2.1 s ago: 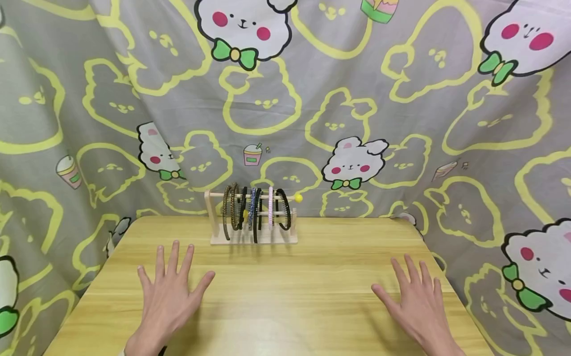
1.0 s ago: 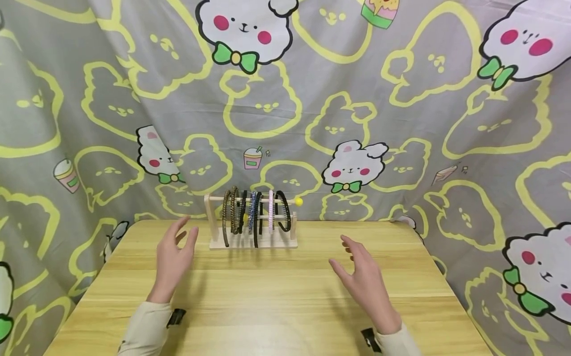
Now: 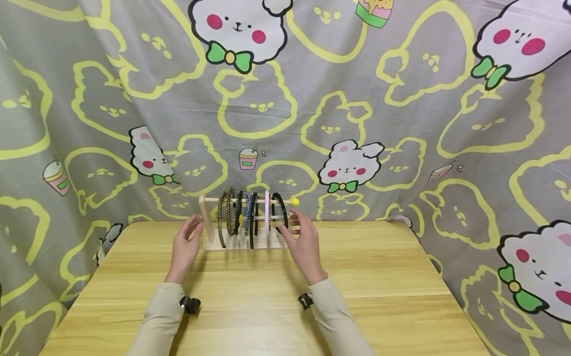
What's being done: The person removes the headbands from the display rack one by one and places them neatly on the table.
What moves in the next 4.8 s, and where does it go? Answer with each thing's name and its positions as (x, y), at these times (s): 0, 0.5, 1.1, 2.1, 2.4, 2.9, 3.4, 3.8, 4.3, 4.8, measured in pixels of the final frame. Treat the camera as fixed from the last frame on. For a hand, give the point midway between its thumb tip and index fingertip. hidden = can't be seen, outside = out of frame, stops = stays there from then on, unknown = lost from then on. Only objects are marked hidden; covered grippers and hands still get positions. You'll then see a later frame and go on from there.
black toothed headband: (279, 213) (279, 213) (278, 213) (291, 211) (297, 211) (308, 212) (314, 212) (320, 215) (324, 221) (321, 228)
right hand: (284, 219) (282, 216) (284, 214) (302, 212) (310, 213) (324, 216) (334, 218) (342, 223) (345, 229) (343, 236)

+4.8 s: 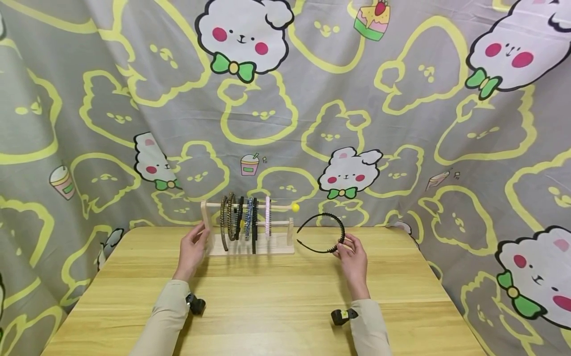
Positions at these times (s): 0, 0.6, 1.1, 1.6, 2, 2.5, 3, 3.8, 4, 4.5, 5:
black toothed headband: (321, 232) (320, 240) (320, 246) stops
right hand: (343, 241) (340, 246) (341, 252) (341, 252) (342, 246) (330, 224) (306, 217) (275, 224) (272, 224) (269, 225) (265, 226)

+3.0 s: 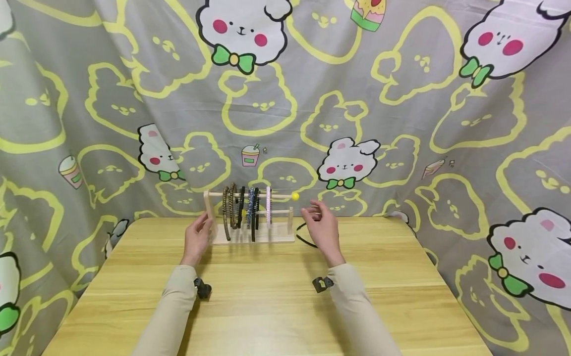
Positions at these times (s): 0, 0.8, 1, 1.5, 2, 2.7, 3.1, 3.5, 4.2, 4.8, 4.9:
pink headband: (269, 205) (269, 205) (269, 205) (269, 205) (268, 205) (270, 205) (275, 204) (279, 204) (294, 204) (304, 206) (306, 207)
right hand: (306, 206) (275, 213) (272, 213) (269, 213) (266, 215) (269, 213) (275, 211) (283, 211) (304, 212) (317, 215) (320, 216)

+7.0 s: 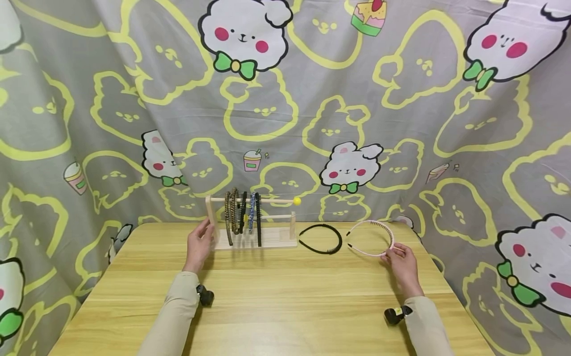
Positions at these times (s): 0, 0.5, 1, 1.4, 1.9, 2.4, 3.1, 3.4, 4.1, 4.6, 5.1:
plain black headband: (259, 218) (259, 218) (259, 218) (259, 218) (259, 218) (259, 218) (259, 218) (259, 218) (259, 217) (263, 213) (272, 208)
right hand: (394, 248) (389, 250) (385, 250) (382, 250) (381, 252) (370, 246) (292, 228) (269, 221) (255, 213) (263, 213) (277, 211)

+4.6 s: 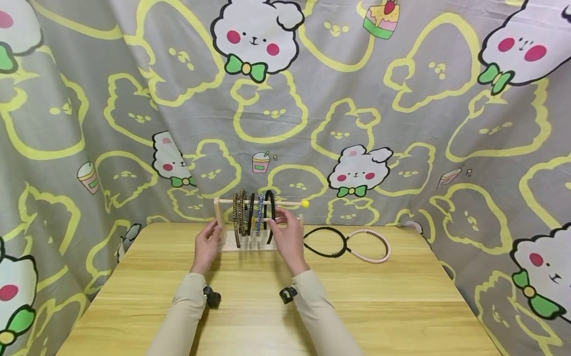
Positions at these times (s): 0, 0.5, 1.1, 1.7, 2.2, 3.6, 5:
plain black headband: (270, 216) (280, 210) (292, 205) (309, 203) (342, 208) (416, 240) (412, 249)
right hand: (271, 215) (285, 213) (305, 211) (326, 212) (361, 219) (438, 255) (437, 270)

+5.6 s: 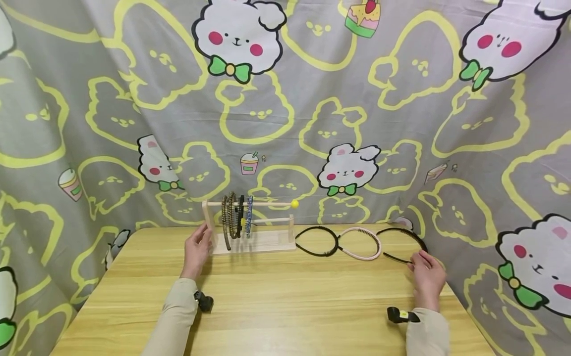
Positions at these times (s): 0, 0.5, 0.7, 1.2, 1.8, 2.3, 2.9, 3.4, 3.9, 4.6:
blue patterned headband: (250, 216) (250, 216) (250, 216) (250, 216) (250, 216) (250, 215) (261, 209) (282, 207) (300, 205) (329, 210)
right hand: (418, 254) (370, 231) (337, 224) (268, 212) (246, 211) (247, 212) (267, 206) (290, 205) (312, 204) (347, 213)

